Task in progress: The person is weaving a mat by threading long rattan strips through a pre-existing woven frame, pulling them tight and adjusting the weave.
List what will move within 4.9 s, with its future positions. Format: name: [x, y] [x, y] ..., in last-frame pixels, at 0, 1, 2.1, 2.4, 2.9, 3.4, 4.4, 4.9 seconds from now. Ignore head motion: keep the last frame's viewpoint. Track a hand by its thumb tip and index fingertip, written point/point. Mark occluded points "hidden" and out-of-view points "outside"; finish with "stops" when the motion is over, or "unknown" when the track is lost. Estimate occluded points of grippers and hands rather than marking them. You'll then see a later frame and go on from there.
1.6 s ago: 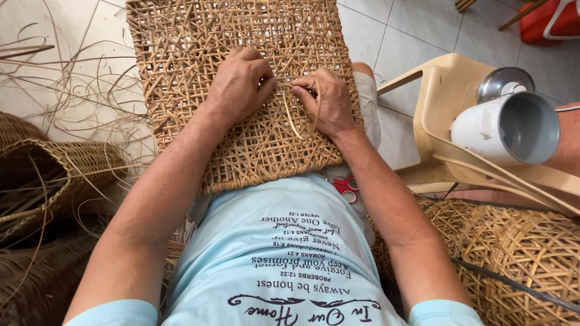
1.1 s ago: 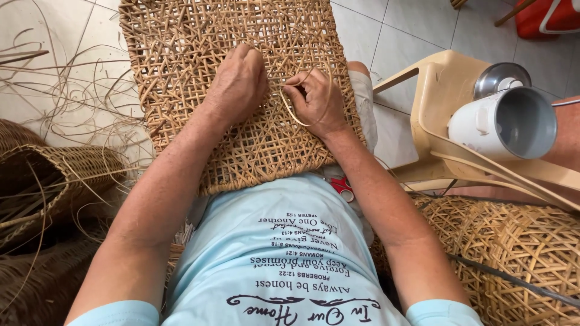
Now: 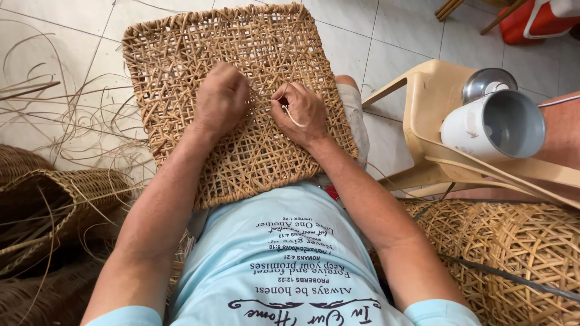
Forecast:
long thin rattan strip: [291, 118] [256, 91] [237, 47] [291, 32] [158, 32] [149, 14] [302, 79] [302, 68]
left hand: [237, 76]/[232, 89] [221, 49]/[236, 67] [247, 72]/[238, 80] [241, 70]/[231, 81] [102, 2]/[110, 2] outside [185, 12]/[224, 20] [199, 23]/[219, 42]
right hand: [274, 102]/[275, 102] [272, 100]/[276, 103] [275, 102]/[271, 103] [275, 103]/[272, 105] [277, 102]/[272, 103] [218, 83]/[205, 52] [252, 58]/[246, 70] [252, 50]/[239, 42]

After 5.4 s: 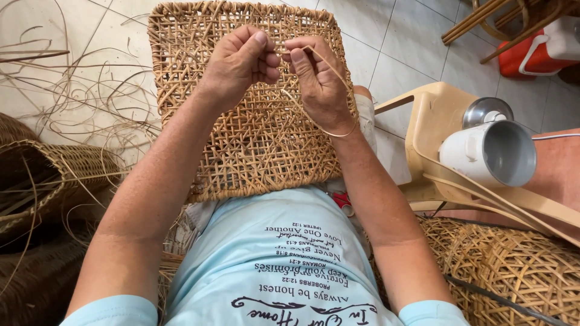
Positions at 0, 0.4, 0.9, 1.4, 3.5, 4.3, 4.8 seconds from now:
long thin rattan strip: [337, 74] [339, 83] [314, 105] [308, 111] [250, 64] [242, 49] outside
left hand: [263, 35]/[271, 48] [252, 46]/[257, 46] [249, 64]/[250, 62] [249, 64]/[250, 62] [247, 36]/[255, 12] [224, 26]/[206, 19] [167, 66]/[151, 53]
right hand: [295, 52]/[286, 45] [297, 63]/[289, 60] [289, 78]/[285, 74] [286, 77]/[281, 76] [278, 84]/[279, 84] [288, 82]/[280, 81] [331, 89]/[337, 72]

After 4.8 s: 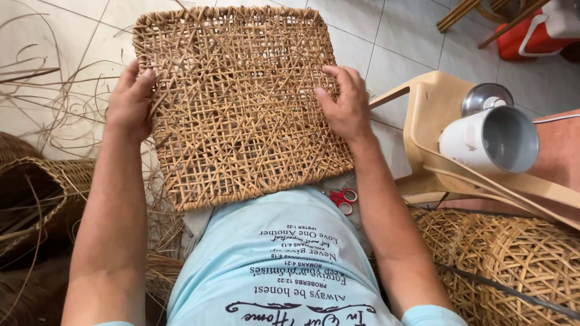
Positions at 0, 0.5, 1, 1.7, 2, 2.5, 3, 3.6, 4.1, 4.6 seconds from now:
square woven rattan mat: [241, 105] [244, 108] [251, 113] [270, 136] [268, 134] [264, 123] [253, 120] stops
long thin rattan strip: [184, 9] [184, 9] [184, 9] [184, 9] [184, 9] [243, 60] [203, 30] [296, 108] [320, 73] [318, 72]
left hand: [152, 76]/[136, 64] [144, 91]/[144, 81] [151, 91]/[143, 86] [184, 116]/[138, 61] [235, 98]/[239, 49] [229, 57]/[222, 61] outside/[126, 6] [253, 68]/[246, 79] [208, 30]/[235, 48] [228, 48]/[247, 57]
right hand: [318, 88]/[323, 70] [318, 101]/[335, 75] [332, 81]/[344, 72] [338, 116]/[346, 88] [278, 82]/[275, 70] [267, 74]/[254, 60] [260, 70]/[248, 82] [264, 78]/[255, 68] [274, 59]/[262, 56] [270, 57]/[259, 53]

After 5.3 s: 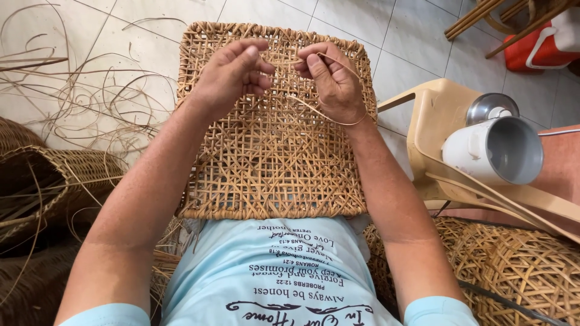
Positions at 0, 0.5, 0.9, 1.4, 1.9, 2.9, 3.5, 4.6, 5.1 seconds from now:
long thin rattan strip: [353, 77] [341, 104] [336, 108] [324, 106] [302, 110] [344, 109] [325, 118] [344, 120] [342, 122]
left hand: [255, 52]/[269, 44] [306, 148]/[317, 115] [304, 159]/[322, 130] [307, 158]/[322, 131] [311, 160]/[321, 131] [313, 162]/[325, 129] [305, 160]/[324, 133] stops
right hand: [310, 60]/[299, 57] [315, 80]/[311, 88] [310, 81]/[307, 93] [300, 80]/[303, 87] [281, 84]/[288, 90] [313, 86]/[309, 95] [300, 90]/[291, 90] [315, 95]/[307, 92] [319, 98]/[311, 97]

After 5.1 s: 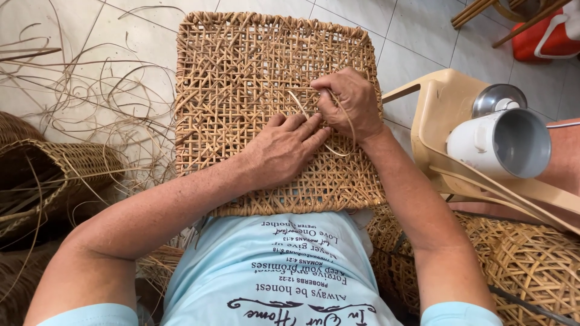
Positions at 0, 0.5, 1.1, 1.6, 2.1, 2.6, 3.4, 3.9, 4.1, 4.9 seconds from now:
long thin rattan strip: [347, 116] [326, 124] [326, 118] [349, 113] [348, 114] [346, 119] [295, 107] [262, 60] [231, 33] [262, 26]
left hand: [309, 154]/[328, 129] [316, 157]/[324, 131] [316, 158]/[325, 131] [309, 155]/[328, 129] [309, 154]/[327, 131] [278, 90]/[271, 75] [273, 73]/[262, 76] [218, 17]/[215, 22] outside [281, 66]/[276, 63]
right hand: [323, 90]/[314, 89] [309, 86]/[308, 88] [297, 84]/[294, 86] [315, 90]/[307, 86] [315, 92]/[305, 86] [309, 94]/[301, 87] [271, 88]/[283, 64] [291, 85]/[285, 76] [290, 95]/[286, 77] [304, 83]/[294, 76]

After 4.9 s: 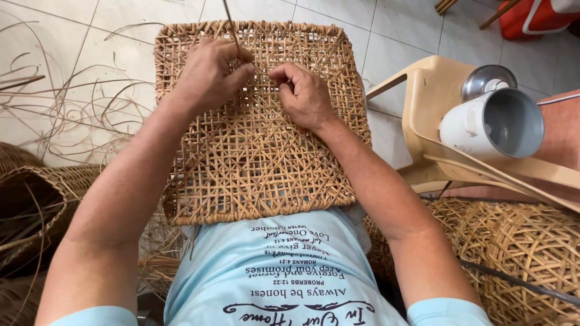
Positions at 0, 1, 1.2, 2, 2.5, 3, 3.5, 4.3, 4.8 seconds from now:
long thin rattan strip: [232, 32] [204, 29] [208, 26] [235, 22] [281, 37] [279, 45] [287, 40] [311, 42] [291, 75]
left hand: [256, 70]/[251, 67] [195, 5]/[197, 14] outside/[189, 8] outside/[222, 4] outside/[231, 8] [191, 5]/[224, 23] [179, 2]/[224, 18] [248, 79]/[251, 55] [286, 141]/[291, 105]
right hand: [282, 84]/[270, 77] [262, 71]/[262, 73] [224, 61]/[214, 19] [254, 35]/[243, 35] [255, 29]/[248, 44] [252, 41]/[251, 57] [259, 28]/[251, 43] [288, 14]/[274, 16] [272, 58]/[268, 66]

